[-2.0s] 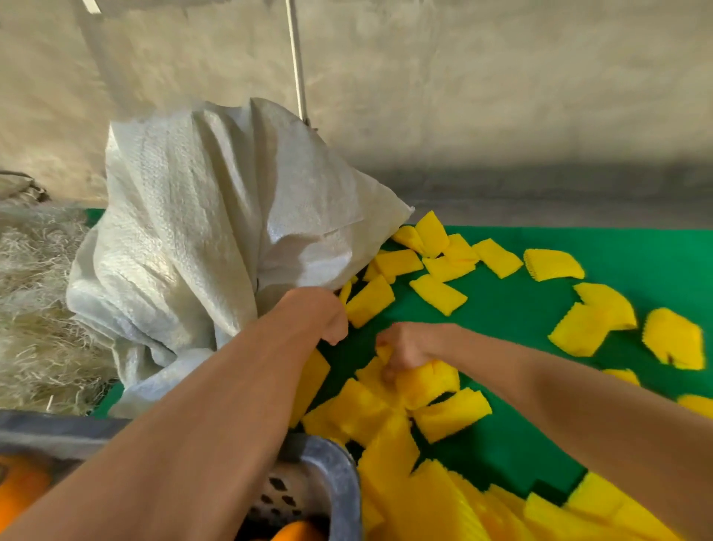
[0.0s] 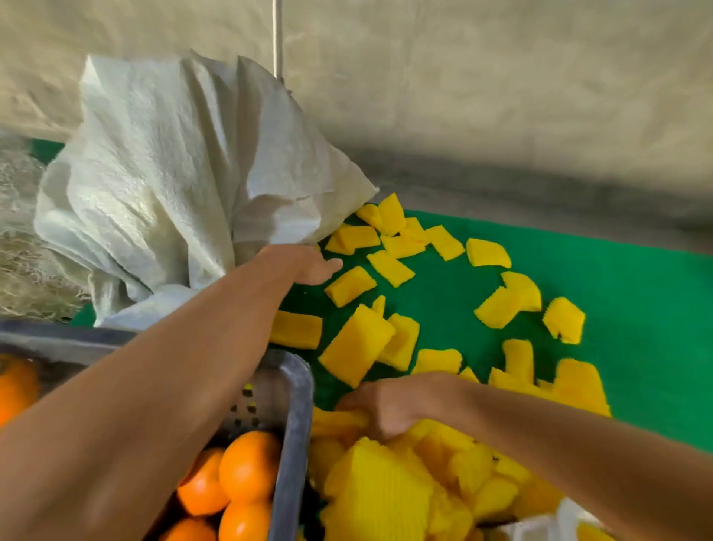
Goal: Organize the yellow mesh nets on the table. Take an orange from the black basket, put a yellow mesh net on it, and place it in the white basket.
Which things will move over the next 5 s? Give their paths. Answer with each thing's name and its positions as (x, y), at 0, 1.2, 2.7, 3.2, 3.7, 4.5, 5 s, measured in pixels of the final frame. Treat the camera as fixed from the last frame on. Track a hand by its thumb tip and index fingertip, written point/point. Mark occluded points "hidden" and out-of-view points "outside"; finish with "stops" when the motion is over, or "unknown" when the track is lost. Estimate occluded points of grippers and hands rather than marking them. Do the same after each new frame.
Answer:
left hand: (340, 259)/(309, 251) outside outside unknown
right hand: (354, 434)/(342, 412) outside outside unknown

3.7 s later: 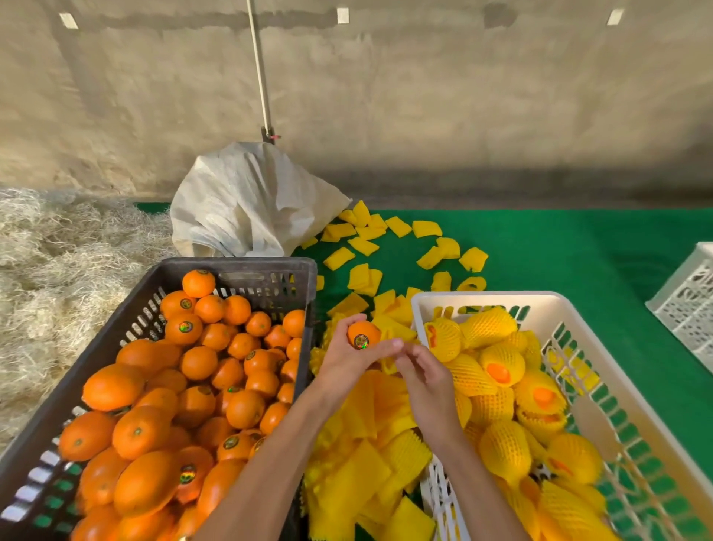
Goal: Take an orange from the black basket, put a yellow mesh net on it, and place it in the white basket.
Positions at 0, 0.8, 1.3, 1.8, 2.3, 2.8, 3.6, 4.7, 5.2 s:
orange: (363, 335) (354, 348) (383, 354) (394, 359) (380, 339) (381, 354) (379, 352) (492, 419) (492, 419)
yellow mesh net: (392, 338) (390, 342) (388, 348) (394, 357) (380, 339) (381, 352) (379, 351) (491, 415) (491, 415)
left hand: (401, 340)/(370, 317) (384, 345)/(354, 338) (368, 342)/(379, 328) (366, 339)/(388, 338) (357, 327)/(386, 324) (361, 322)/(402, 342) (362, 316)/(376, 338) (333, 318)/(337, 308) (253, 407)/(265, 392)
right hand: (399, 353)/(391, 345) (395, 355)/(401, 340) (402, 358)/(397, 338) (414, 339)/(403, 334) (403, 355)/(396, 334) (407, 358)/(406, 335) (406, 350)/(407, 347) (352, 405)/(363, 366) (361, 377)/(363, 365)

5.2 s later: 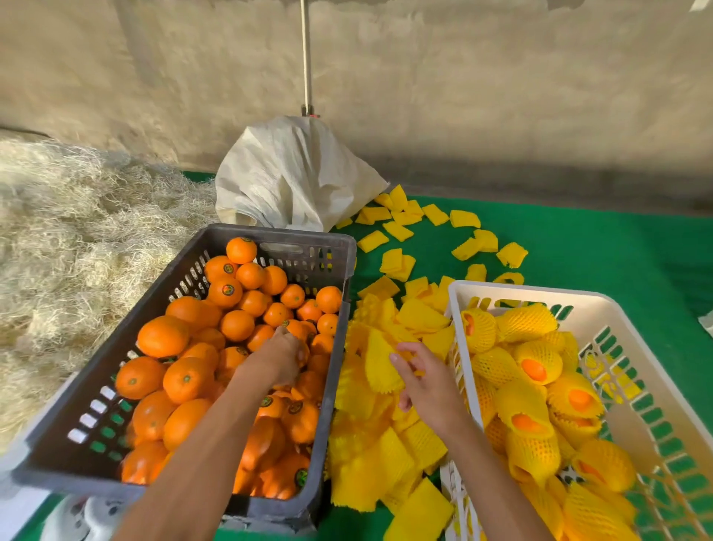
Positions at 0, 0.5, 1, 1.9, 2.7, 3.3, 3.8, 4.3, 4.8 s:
orange: (294, 344) (395, 330) (402, 319) (392, 340) (397, 338) (603, 470) stops
yellow mesh net: (382, 363) (422, 326) (425, 347) (404, 326) (402, 338) (605, 470) stops
orange: hidden hidden hidden hidden hidden hidden (303, 418) (353, 309) (395, 319)
yellow mesh net: hidden hidden hidden hidden hidden hidden hidden (393, 348) (411, 346)
left hand: (286, 372)/(298, 359) (399, 316)/(400, 300) (398, 304)/(405, 311) (416, 347)/(395, 330) (412, 342)/(407, 320) (309, 391)/(313, 378) (309, 430)/(314, 398) (369, 324)/(349, 291) (406, 317)/(399, 314)
right hand: (395, 355)/(396, 344) (418, 339)/(426, 318) (430, 342)/(430, 320) (418, 348)/(423, 333) (405, 363)/(429, 316) (397, 359)/(418, 328) (372, 380)/(366, 366) (399, 354)/(389, 349) (419, 347)/(414, 341)

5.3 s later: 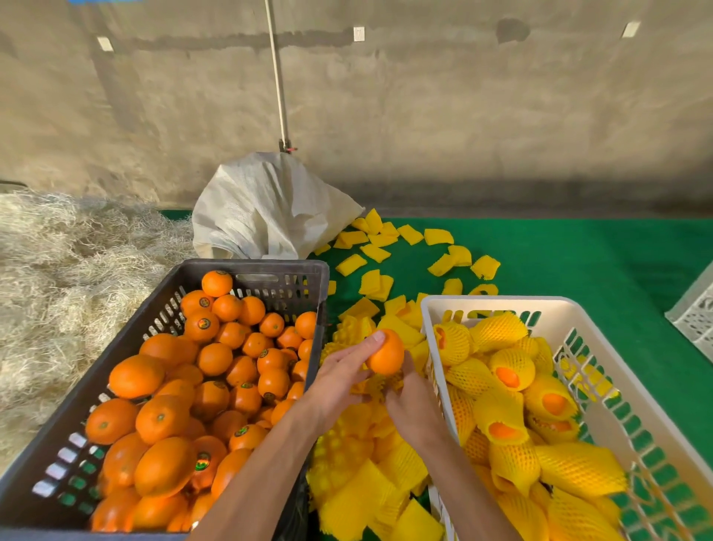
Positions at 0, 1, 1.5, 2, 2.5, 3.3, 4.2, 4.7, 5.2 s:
orange: (385, 352) (390, 366) (385, 367) (361, 358) (371, 362) (467, 382) stops
yellow mesh net: (384, 383) (384, 391) (385, 389) (381, 368) (376, 363) (466, 379) stops
orange: hidden hidden hidden hidden hidden (281, 395) (291, 337) (368, 349) (384, 388)
yellow mesh net: hidden hidden hidden hidden hidden hidden (373, 375) (386, 377) (373, 408)
left hand: (383, 333)/(384, 333) (389, 345)/(390, 349) (386, 342)/(370, 371) (383, 357)/(368, 344) (377, 357)/(383, 346) (277, 396)/(288, 396) (307, 335)/(285, 325) (376, 345)/(373, 343) (399, 376)/(397, 378)
right hand: (382, 384)/(383, 353) (379, 393)/(381, 384) (370, 388)/(377, 356) (377, 378)/(375, 335) (374, 394)/(388, 333) (376, 394)/(363, 382) (389, 373)/(375, 365) (362, 384)/(385, 349) (356, 400)/(394, 353)

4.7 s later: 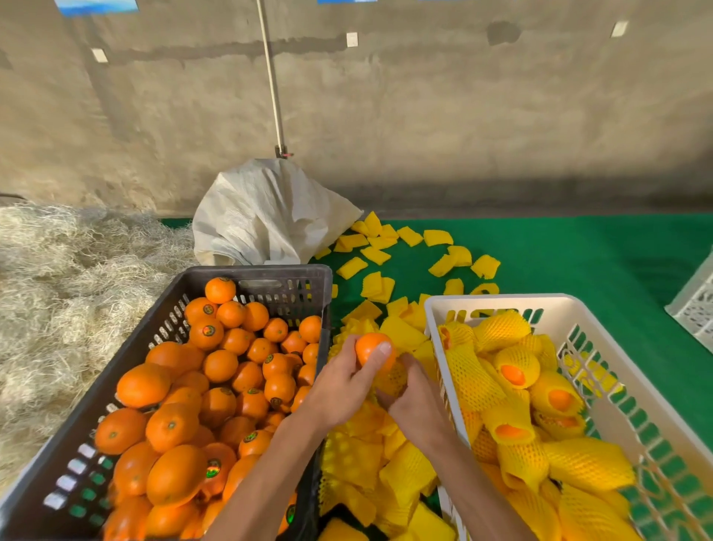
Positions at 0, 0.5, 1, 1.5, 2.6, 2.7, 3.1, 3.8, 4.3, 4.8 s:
orange: (374, 351) (392, 390) (375, 357) (357, 348) (489, 340) stops
yellow mesh net: (392, 379) (383, 408) (399, 371) (367, 344) (489, 335) (496, 338) stops
orange: hidden hidden hidden hidden hidden hidden (284, 369) (274, 371) (275, 363) (358, 312)
yellow mesh net: hidden hidden hidden hidden hidden hidden hidden hidden (396, 348) (382, 334)
left hand: (384, 347)/(380, 346) (408, 378)/(405, 379) (396, 363)/(372, 338) (358, 342)/(351, 334) (319, 336)/(324, 327) (305, 341)/(310, 338) (292, 408)/(293, 367) (268, 404)/(274, 369) (290, 368)/(266, 349) (375, 317)/(352, 294)
right hand: (370, 387)/(391, 352) (365, 403)/(400, 355) (380, 385)/(396, 341) (363, 394)/(388, 334) (463, 349)/(506, 324) (451, 347)/(487, 322) (377, 370)/(374, 351) (381, 365)/(379, 353) (389, 366)/(387, 344) (399, 334)/(396, 328)

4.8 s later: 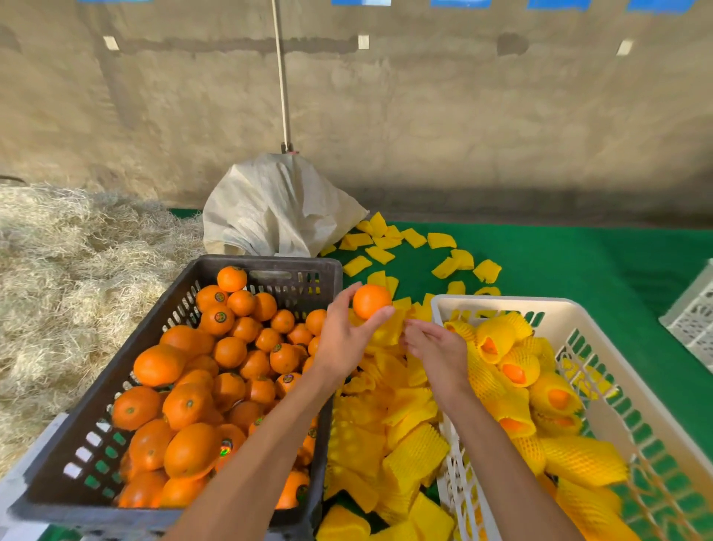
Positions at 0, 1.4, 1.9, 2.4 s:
orange: (372, 302) (376, 295) (389, 322) (375, 331)
yellow mesh net: (392, 326) (381, 356) (379, 372) (379, 360)
left hand: (389, 308)/(366, 286) (373, 267)/(386, 305) (395, 291)/(388, 336) (403, 331)/(350, 338)
right hand: (409, 326)/(406, 321) (393, 335)/(410, 343) (394, 356)/(385, 337) (386, 355)/(392, 347)

